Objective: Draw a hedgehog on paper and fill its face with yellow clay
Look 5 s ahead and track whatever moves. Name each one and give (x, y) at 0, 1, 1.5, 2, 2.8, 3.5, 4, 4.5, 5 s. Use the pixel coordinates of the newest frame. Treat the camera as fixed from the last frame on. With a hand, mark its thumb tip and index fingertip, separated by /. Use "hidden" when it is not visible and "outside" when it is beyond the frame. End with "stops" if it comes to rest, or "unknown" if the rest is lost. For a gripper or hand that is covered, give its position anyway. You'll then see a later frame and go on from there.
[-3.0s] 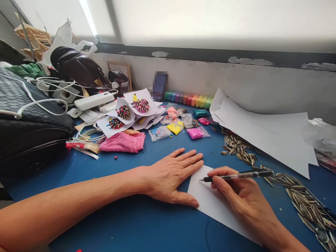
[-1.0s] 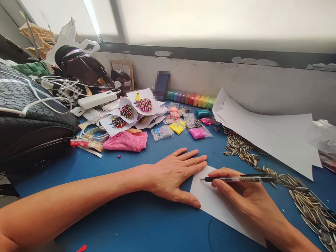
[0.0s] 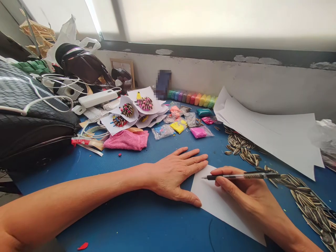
black and clear gel pen: (240, 176) (238, 177) (249, 175) (239, 178) (239, 178) (239, 177) (239, 178) (255, 184) (248, 197)
right hand: (215, 176)/(210, 178) (213, 178)/(208, 178) (220, 173)/(216, 174) (215, 178)/(213, 179) (215, 178)/(212, 179) (216, 178)/(213, 180) (217, 178)/(213, 181) (222, 179)/(219, 180) (220, 191)/(215, 184)

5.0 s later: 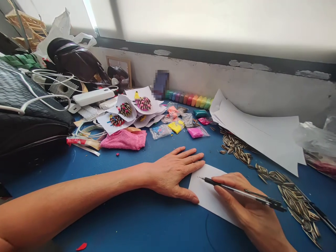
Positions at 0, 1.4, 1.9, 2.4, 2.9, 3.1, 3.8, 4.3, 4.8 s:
black and clear gel pen: (242, 193) (240, 192) (242, 193) (245, 194) (248, 193) stops
right hand: (216, 187)/(212, 181) (215, 187)/(210, 181) (216, 187)/(211, 182) (219, 188)/(213, 183) (223, 188)/(216, 182) (224, 189)/(219, 183) (222, 188)/(216, 183) (222, 188)/(217, 184) (224, 187)/(219, 183)

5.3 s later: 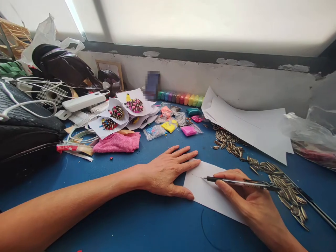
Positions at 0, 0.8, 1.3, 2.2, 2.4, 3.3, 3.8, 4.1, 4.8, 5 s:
black and clear gel pen: (240, 183) (242, 185) (241, 184) (242, 183) (242, 183) (246, 182) (249, 184) (254, 188) (271, 197) (276, 200)
right hand: (216, 181)/(212, 178) (216, 181)/(213, 178) (217, 182)/(213, 178) (217, 180)/(213, 176) (217, 180)/(214, 175) (221, 178)/(217, 174) (224, 179)/(220, 176) (229, 181)/(226, 180) (239, 184)/(241, 191) (243, 186)/(245, 195)

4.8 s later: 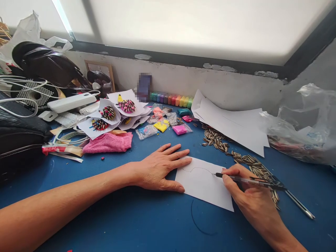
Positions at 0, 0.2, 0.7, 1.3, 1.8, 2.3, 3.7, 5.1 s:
black and clear gel pen: (248, 181) (252, 183) (256, 186) (257, 185) (255, 178) (255, 180) (248, 175) (211, 195)
right hand: (223, 173)/(225, 180) (226, 174)/(228, 183) (228, 177)/(232, 189) (231, 179)/(236, 192) (231, 168)/(229, 181) (229, 168)/(223, 172) (228, 166)/(223, 183) (197, 187)/(191, 179)

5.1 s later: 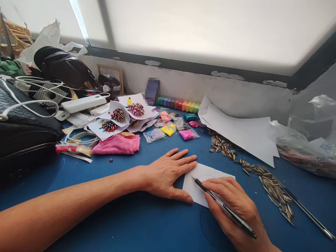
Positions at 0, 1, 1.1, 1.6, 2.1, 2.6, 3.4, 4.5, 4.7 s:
black and clear gel pen: (223, 206) (222, 207) (222, 207) (230, 210) (240, 186) (227, 190) (224, 190) (247, 192) (252, 190)
right hand: (207, 196)/(202, 187) (206, 197)/(199, 188) (206, 197)/(200, 188) (212, 194)/(203, 184) (213, 183)/(210, 181) (206, 181)/(202, 184) (203, 182)/(199, 183) (226, 184)/(231, 202) (231, 185)/(236, 203)

